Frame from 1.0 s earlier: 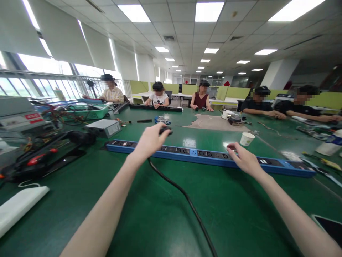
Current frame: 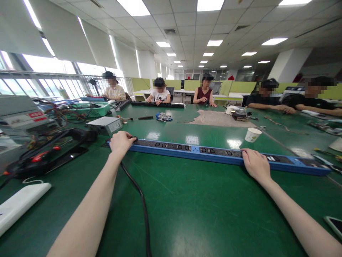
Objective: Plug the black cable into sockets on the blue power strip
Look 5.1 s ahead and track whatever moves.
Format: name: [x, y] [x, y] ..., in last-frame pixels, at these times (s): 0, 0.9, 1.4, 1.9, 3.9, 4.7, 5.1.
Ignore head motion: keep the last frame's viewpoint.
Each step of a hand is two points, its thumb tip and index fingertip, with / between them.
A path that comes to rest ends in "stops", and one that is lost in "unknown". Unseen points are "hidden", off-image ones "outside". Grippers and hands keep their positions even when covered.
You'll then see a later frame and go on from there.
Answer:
black power cable with plug: [141, 193] [151, 188] [165, 189] [167, 191] [148, 166] [163, 181] [163, 181]
left hand: [136, 138]/[131, 138] [140, 128]/[141, 128] [161, 144]/[164, 141] [164, 147]/[165, 143] [121, 107]/[110, 104] [146, 134]/[142, 134] [144, 137]/[142, 134]

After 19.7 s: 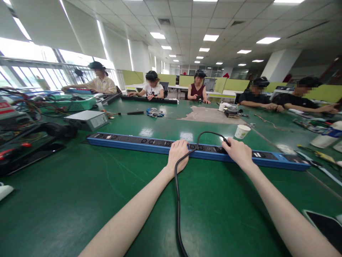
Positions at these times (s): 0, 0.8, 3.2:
black power cable with plug: [176, 169] [176, 168] [195, 181]
right hand: [223, 142]/[228, 148] [229, 136]/[227, 141] [247, 153]/[247, 149]

